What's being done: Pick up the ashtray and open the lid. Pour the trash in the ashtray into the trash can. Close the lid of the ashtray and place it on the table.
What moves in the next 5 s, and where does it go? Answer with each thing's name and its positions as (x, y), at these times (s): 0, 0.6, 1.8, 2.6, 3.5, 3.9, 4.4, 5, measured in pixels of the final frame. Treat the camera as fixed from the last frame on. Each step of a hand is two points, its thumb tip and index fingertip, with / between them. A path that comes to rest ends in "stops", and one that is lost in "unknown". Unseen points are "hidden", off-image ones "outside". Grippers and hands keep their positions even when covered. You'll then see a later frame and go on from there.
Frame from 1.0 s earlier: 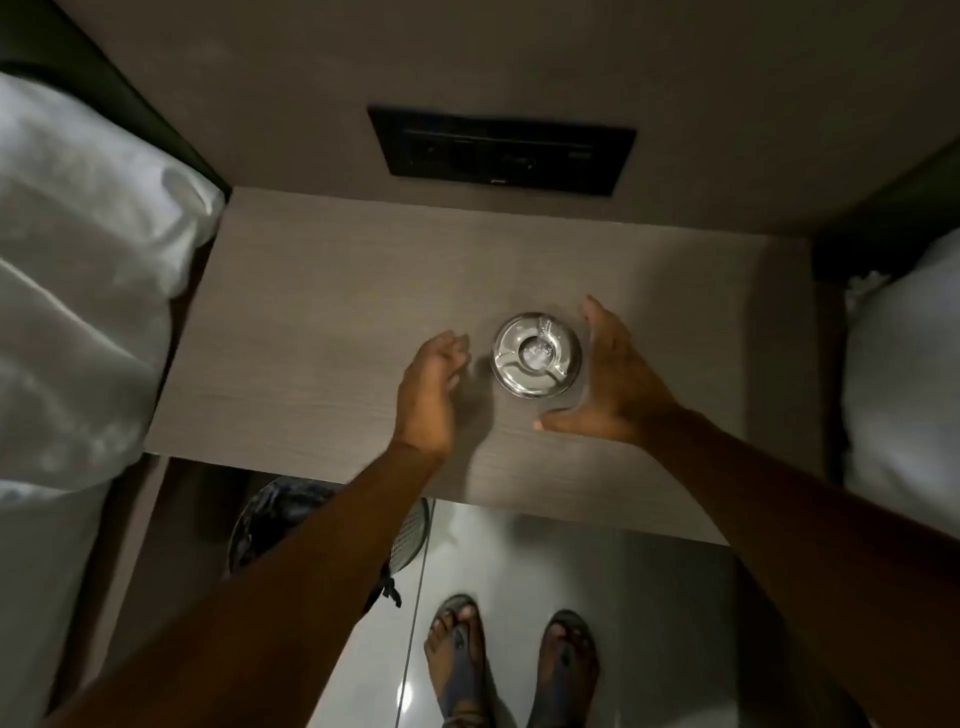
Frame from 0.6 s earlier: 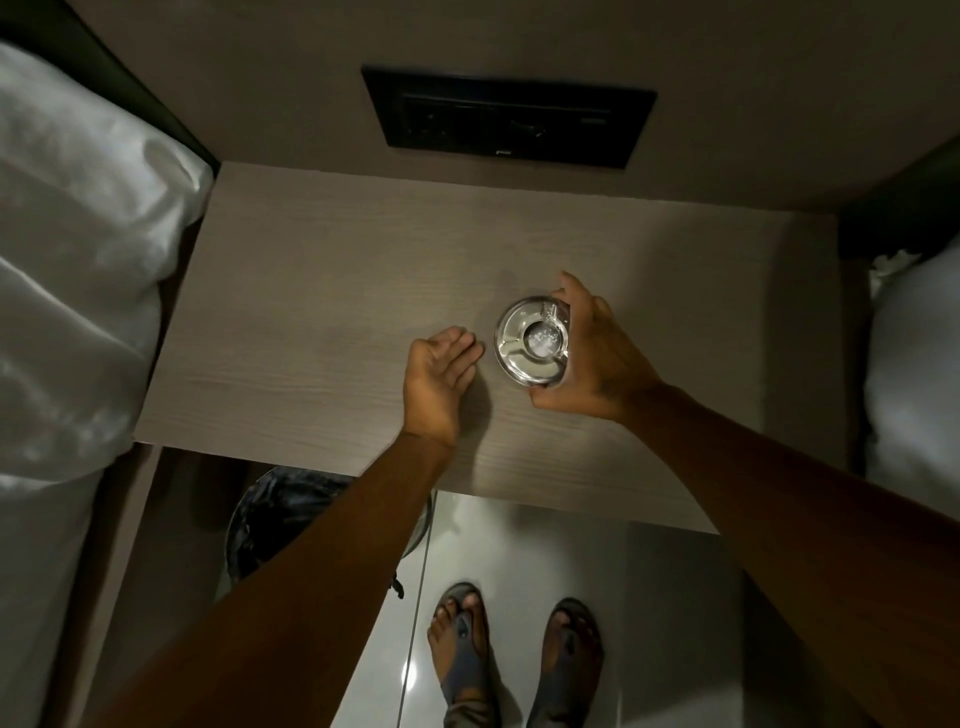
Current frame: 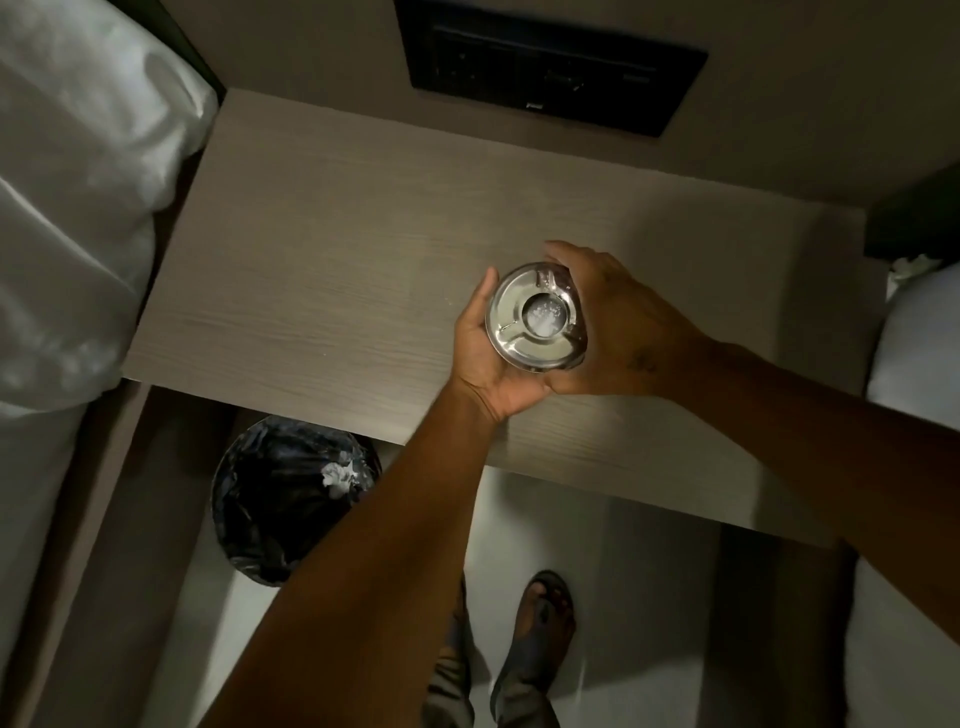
steel ashtray lid with center hole: (537, 315) (538, 285) (549, 315) (549, 315) (549, 315) (549, 315) (541, 309) (536, 300)
steel ashtray bowl: (534, 321) (519, 328) (272, 462) (279, 466) (331, 473) (331, 408) (461, 313) (531, 307)
small white scrap of trash: (545, 315) hidden (264, 465) hidden hidden hidden hidden hidden
left hand: (514, 271)/(585, 290) (509, 270)/(571, 289) (238, 427)/(293, 404) (316, 437)/(253, 464) (344, 447)/(322, 464) (284, 354)/(366, 349) (416, 265)/(507, 286) (513, 257)/(576, 270)
right hand: (537, 383)/(546, 248) (541, 359)/(551, 221) (545, 373)/(609, 299) (547, 366)/(612, 294) (551, 366)/(614, 296) (544, 382)/(594, 273) (528, 370)/(553, 265) (530, 375)/(536, 244)

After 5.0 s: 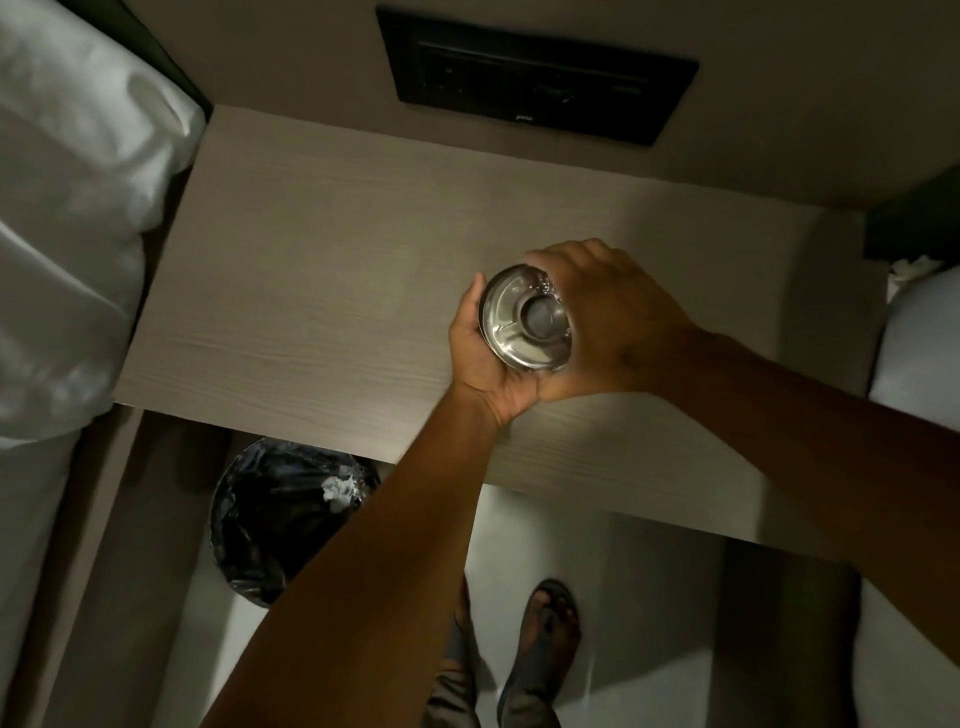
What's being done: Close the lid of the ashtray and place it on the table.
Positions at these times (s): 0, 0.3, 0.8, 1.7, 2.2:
steel ashtray lid with center hole: (530, 317) (533, 304) (521, 306) (536, 308) (568, 323)
steel ashtray bowl: (525, 323) (523, 316) (520, 312) (536, 314) (569, 326)
left hand: (504, 273)/(570, 283) (505, 272)/(573, 280) (502, 275)/(565, 280) (514, 274)/(574, 283) (499, 297)/(518, 289)
right hand: (525, 394)/(528, 259) (532, 378)/(534, 245) (513, 366)/(540, 244) (523, 368)/(581, 246) (560, 384)/(590, 285)

